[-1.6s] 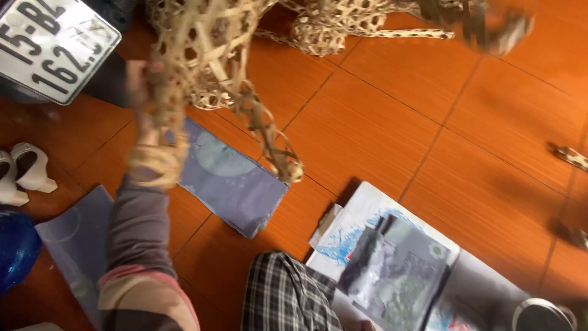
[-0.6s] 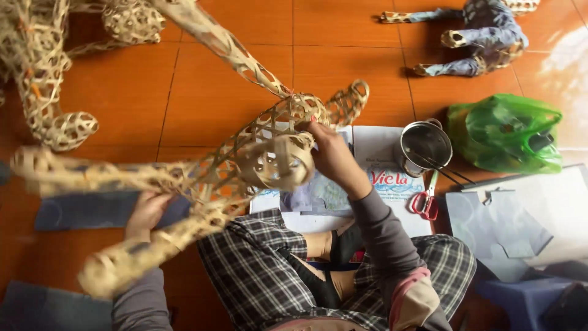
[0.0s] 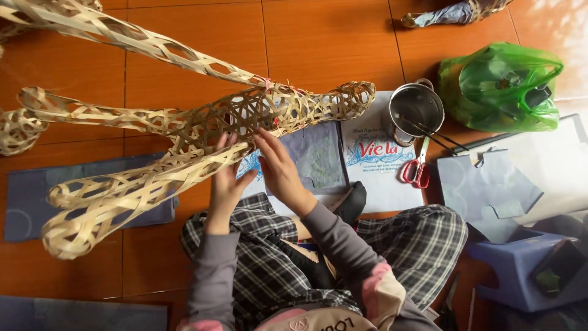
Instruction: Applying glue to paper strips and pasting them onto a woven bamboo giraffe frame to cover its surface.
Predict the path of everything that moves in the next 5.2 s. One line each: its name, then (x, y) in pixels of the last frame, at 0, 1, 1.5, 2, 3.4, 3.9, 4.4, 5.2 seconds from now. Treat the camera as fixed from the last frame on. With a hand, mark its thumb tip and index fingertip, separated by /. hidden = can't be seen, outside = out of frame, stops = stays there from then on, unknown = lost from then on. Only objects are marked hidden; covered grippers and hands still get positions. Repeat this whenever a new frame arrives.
woven bamboo giraffe frame: (234, 120) (236, 114) (230, 152) (246, 167) (232, 154) (235, 152) (236, 156) (243, 156)
blue-grey patterned paper sheet: (314, 158) (305, 159) (374, 150) (419, 109) (284, 182) (287, 170) (285, 169) (284, 166)
left hand: (259, 172)/(231, 137) (268, 152)/(262, 140) (269, 190)/(266, 176) (274, 215)/(281, 201) (252, 164)/(245, 171) (250, 161)/(241, 167) (250, 157)/(238, 152) (278, 128)/(274, 125)
right hand: (263, 155)/(256, 137) (283, 172)/(283, 172) (388, 161)/(393, 162) (396, 150)/(401, 152) (326, 137)/(324, 137) (335, 122)/(341, 119) (296, 186)/(290, 153) (292, 193)/(288, 153)

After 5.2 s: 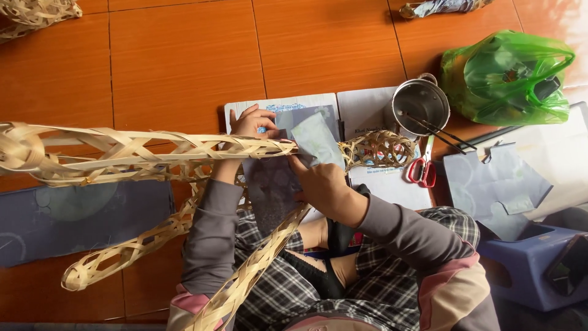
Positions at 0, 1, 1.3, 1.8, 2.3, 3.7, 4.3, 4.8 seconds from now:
woven bamboo giraffe frame: (243, 165) (236, 174) (228, 169) (221, 161) (230, 158) (237, 160) (239, 170) (243, 179)
blue-grey patterned paper sheet: (287, 173) (292, 160) (288, 158) (274, 147) (278, 126) (280, 128) (294, 156) (302, 170)
left hand: (279, 134)/(275, 130) (287, 165)/(289, 146) (286, 143)/(288, 143) (260, 117)/(265, 133) (287, 169)/(282, 151) (316, 167)/(299, 153) (299, 142)/(285, 132) (317, 157)/(300, 157)
right hand: (297, 201)/(291, 160) (294, 191)/(293, 147) (295, 183)/(291, 142) (295, 151)/(295, 126) (299, 104)/(306, 74) (298, 105)/(301, 85) (307, 148)/(313, 118) (323, 137)/(324, 134)

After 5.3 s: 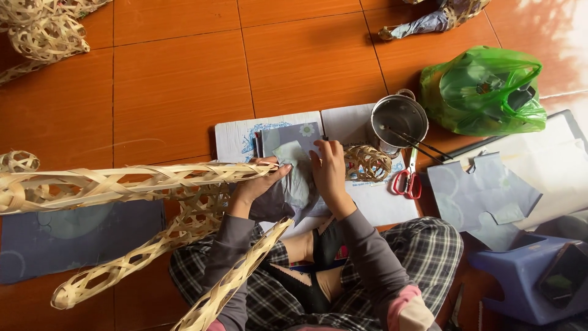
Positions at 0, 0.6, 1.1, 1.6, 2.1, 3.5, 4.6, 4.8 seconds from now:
woven bamboo giraffe frame: (226, 193) (229, 197) (222, 188) (227, 178) (224, 174) (223, 179) stops
blue-grey patterned paper sheet: (285, 186) (278, 195) (285, 188) (280, 170) (278, 167) (280, 172) stops
left hand: (289, 169)/(271, 177) (292, 171)/(283, 147) (290, 157)/(291, 153) (285, 137)/(279, 138) (288, 135)/(279, 137) (284, 137)/(280, 140) (285, 139)/(282, 143) (281, 141)/(279, 146)
right hand: (309, 155)/(312, 148) (280, 185)/(279, 155) (309, 132)/(297, 133) (312, 183)/(316, 177) (299, 192)/(307, 188) (309, 195)/(304, 188) (292, 196)/(295, 200) (292, 202)/(292, 203)

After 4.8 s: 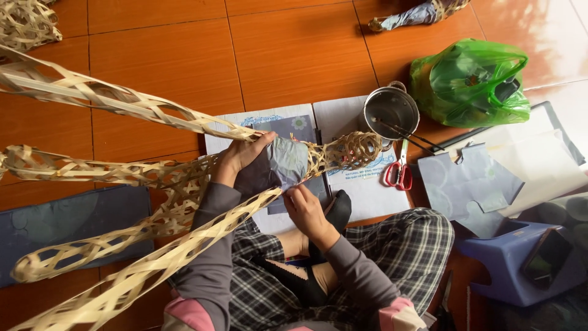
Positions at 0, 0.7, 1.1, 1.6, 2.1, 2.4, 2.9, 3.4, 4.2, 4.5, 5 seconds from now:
woven bamboo giraffe frame: (216, 173) (136, 96) (217, 139) (175, 88) (169, 79) stops
blue-grey patterned paper sheet: (274, 165) (45, 109) (185, 140) (141, 87) (138, 81) stops
pair of black glue brushes: (413, 139) (413, 139) (413, 139) (413, 139) (413, 139) (413, 139) (398, 124) (383, 126) (311, 151) (271, 149) (283, 207)
left hand: (274, 133)/(271, 137) (117, 109)/(145, 89) (146, 148)/(171, 131) (177, 180)/(180, 177) (279, 199)/(272, 190) (274, 194)/(259, 189) (263, 195)/(263, 198) (259, 196)/(260, 196) (266, 193)/(263, 193) (265, 189)/(270, 186) (267, 188)/(270, 187)
right hand: (285, 194)/(286, 196) (283, 269)/(256, 262) (297, 237)/(278, 231) (232, 150)/(219, 158) (280, 188)/(282, 165) (291, 185)/(290, 160) (409, 134)/(409, 133) (387, 152)/(384, 145) (333, 187)/(324, 162) (297, 183)/(287, 163) (311, 240)/(303, 220)

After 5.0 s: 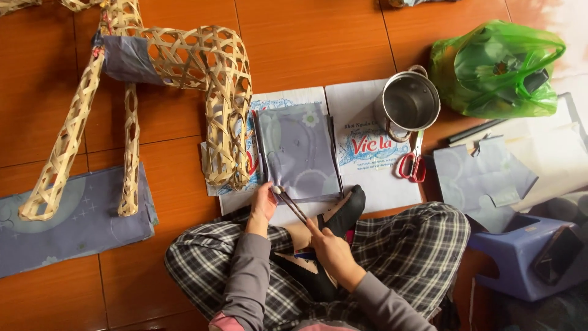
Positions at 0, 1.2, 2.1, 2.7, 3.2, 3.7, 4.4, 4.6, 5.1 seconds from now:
woven bamboo giraffe frame: (164, 59) (164, 59) (164, 59) (164, 59) (164, 59) (164, 59) (164, 59) (164, 59) (160, 74)
blue-grey patterned paper sheet: (128, 60) (128, 60) (128, 60) (128, 60) (128, 60) (128, 60) (128, 60) (128, 60) (121, 77)
blue-grey patterned paper sheet: (298, 152) (298, 152) (298, 152) (298, 152) (298, 152) (298, 152) (287, 152) (292, 176) (307, 270)
pair of black glue brushes: (292, 206) (318, 137) (298, 181) (340, 133) (349, 167) (395, 101) (413, 134) stops
left hand: (272, 180)/(275, 180) (274, 185)/(273, 187) (272, 185)/(270, 188) (273, 186)/(273, 187) (270, 184)/(270, 185) (273, 186)/(273, 187) (254, 182)/(258, 183) (189, 170)/(201, 160) (218, 157)/(226, 151)
right hand: (319, 238)/(311, 217) (329, 166)/(326, 149) (320, 198)/(316, 194) (347, 156)/(344, 154) (369, 179)/(366, 178) (397, 132)/(397, 129) (301, 173)/(295, 172) (319, 198)/(314, 202) (337, 271)/(329, 264)

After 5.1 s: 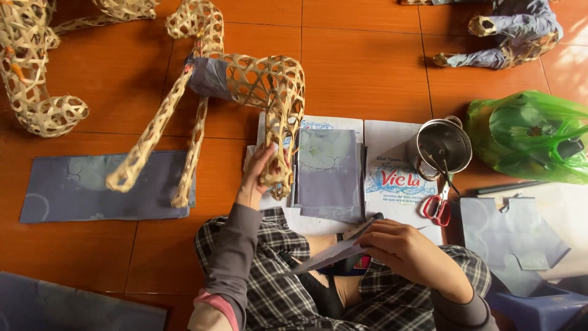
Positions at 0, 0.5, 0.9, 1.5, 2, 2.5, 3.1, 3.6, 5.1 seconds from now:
woven bamboo giraffe frame: (239, 80) (241, 120) stops
blue-grey patterned paper sheet: (210, 77) (210, 126) (212, 131) (212, 133) (212, 132) (213, 132) (210, 130) (208, 131) (211, 128)
blue-grey patterned paper sheet: (335, 250) (298, 211) (297, 183) (298, 175) (292, 176) (295, 175) (294, 169) (299, 165) (301, 173)
left hand: (274, 147)/(280, 146) (263, 164)/(289, 178) (271, 156)/(271, 160) (272, 149)/(273, 152) (274, 146)/(275, 154) (275, 144)/(276, 153) (289, 145)/(277, 133) (301, 149)/(282, 139) (308, 153)/(305, 154)
right hand: (364, 250)/(357, 246) (292, 150)/(291, 149) (293, 116)/(293, 100) (302, 110)/(303, 94) (283, 146)/(296, 120) (286, 134)/(313, 124) (280, 132)/(300, 137) (301, 127)/(293, 134) (334, 194)/(326, 195)

